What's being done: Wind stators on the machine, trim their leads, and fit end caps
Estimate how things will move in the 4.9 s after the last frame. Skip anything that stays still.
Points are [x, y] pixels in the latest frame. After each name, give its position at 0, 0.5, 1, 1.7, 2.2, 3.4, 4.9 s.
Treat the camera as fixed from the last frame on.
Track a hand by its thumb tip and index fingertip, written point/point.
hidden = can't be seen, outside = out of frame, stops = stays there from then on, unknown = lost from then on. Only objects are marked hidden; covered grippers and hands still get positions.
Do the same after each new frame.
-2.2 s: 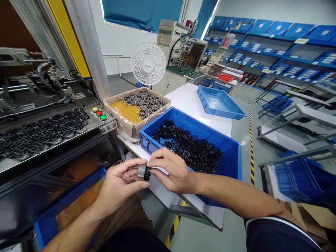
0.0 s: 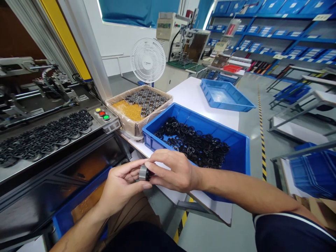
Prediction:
grey unwound stator core: [143, 173] [134, 164] [120, 178] [141, 177] [137, 176] [137, 182] outside
black plastic end cap: [149, 174] [137, 165] [114, 182] hidden hidden hidden hidden
left hand: [151, 184]/[149, 160] [131, 166]/[138, 156] [126, 188]/[127, 167] [149, 189]/[147, 164] [148, 188]/[145, 164] [146, 192]/[146, 167] outside
right hand: [150, 184]/[147, 168] [161, 148]/[163, 148] [165, 145]/[165, 147] [150, 173]/[145, 171] [149, 183]/[142, 170] [148, 192]/[142, 176] unknown

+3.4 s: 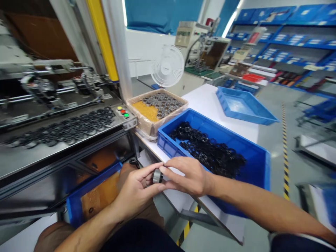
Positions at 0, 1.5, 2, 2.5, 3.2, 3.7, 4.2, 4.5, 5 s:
grey unwound stator core: [157, 176] [12, 140] stops
left hand: [167, 186]/[166, 164] outside unknown

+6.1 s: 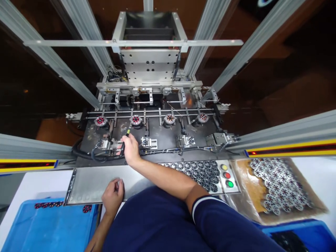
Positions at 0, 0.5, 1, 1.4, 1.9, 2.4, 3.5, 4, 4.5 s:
green and black cutting pliers: [125, 139] [128, 138] [125, 166] [167, 141] [168, 137] [168, 136] [203, 136] stops
right hand: [123, 136]/[123, 137] [125, 133]/[124, 136] [128, 175]/[119, 173] [171, 139]/[167, 139] [172, 135]/[168, 135] [171, 134]/[168, 135] [212, 135]/[204, 133] [212, 135]/[205, 132] [214, 138]/[206, 137]

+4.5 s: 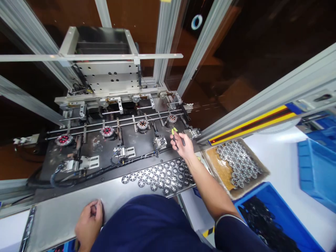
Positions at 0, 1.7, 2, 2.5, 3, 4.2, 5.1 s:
green and black cutting pliers: [175, 135] [112, 198] stops
red-wire wound stator: [65, 140] [65, 140] [65, 140] [67, 139] [68, 140] [34, 202] [61, 218]
red-wire wound stator: [108, 132] [108, 132] [107, 131] [109, 131] [108, 131] [100, 172] [99, 200]
left hand: [100, 203]/[97, 202] [55, 218]/[55, 214] [46, 157]/[44, 148] [69, 143]/[68, 136] [69, 141]/[70, 135] [46, 206]/[3, 219] [64, 216]/[49, 213]
right hand: [180, 135]/[174, 135] [96, 159]/[99, 161] [113, 136]/[107, 130] [110, 136]/[107, 131] [105, 136]/[103, 132] [100, 183]/[87, 172] [94, 211]/[87, 204]

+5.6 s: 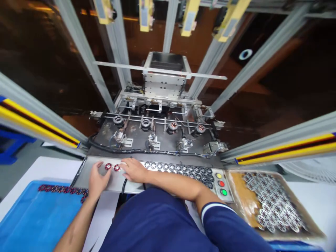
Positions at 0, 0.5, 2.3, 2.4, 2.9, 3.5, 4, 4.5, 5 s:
grey unwound stator core: [147, 165] [147, 165] [147, 165] [147, 165] [147, 165] [147, 165] [147, 164] [147, 170] [154, 177]
copper-wire wound stator: [173, 126] [173, 126] [176, 131] [173, 132] [122, 141] [106, 175] stops
copper-wire wound stator: [201, 129] [201, 129] [203, 130] [203, 129] [206, 123] [114, 175] stops
left hand: [111, 165]/[104, 158] [166, 125]/[169, 120] [173, 137]/[177, 114] [171, 137]/[174, 115] [127, 146]/[109, 127] [108, 176]/[102, 168] [105, 183]/[93, 174] [142, 164]/[140, 160] [146, 164]/[144, 159]
right hand: [124, 173]/[121, 166] [203, 130]/[204, 126] [200, 128]/[199, 125] [200, 129]/[199, 126] [202, 124]/[201, 126] [114, 179]/[113, 180] [149, 171]/[147, 168] [146, 176]/[145, 173] [151, 181]/[149, 174]

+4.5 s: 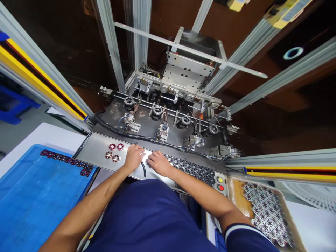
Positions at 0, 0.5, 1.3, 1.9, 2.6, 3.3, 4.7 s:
grey unwound stator core: [150, 159] [158, 168] [161, 167] [151, 166] [152, 162] [146, 167] [131, 101]
left hand: [146, 152]/[145, 148] [149, 154]/[148, 148] [125, 185]/[124, 186] [146, 163]/[148, 148] [149, 166]/[150, 150] [141, 176]/[149, 159] [101, 151]/[94, 146]
right hand: [149, 165]/[147, 162] [155, 172]/[154, 165] [160, 172]/[159, 161] [150, 176]/[150, 159] [160, 174]/[160, 159] [150, 180]/[149, 182] [127, 103]/[128, 101]

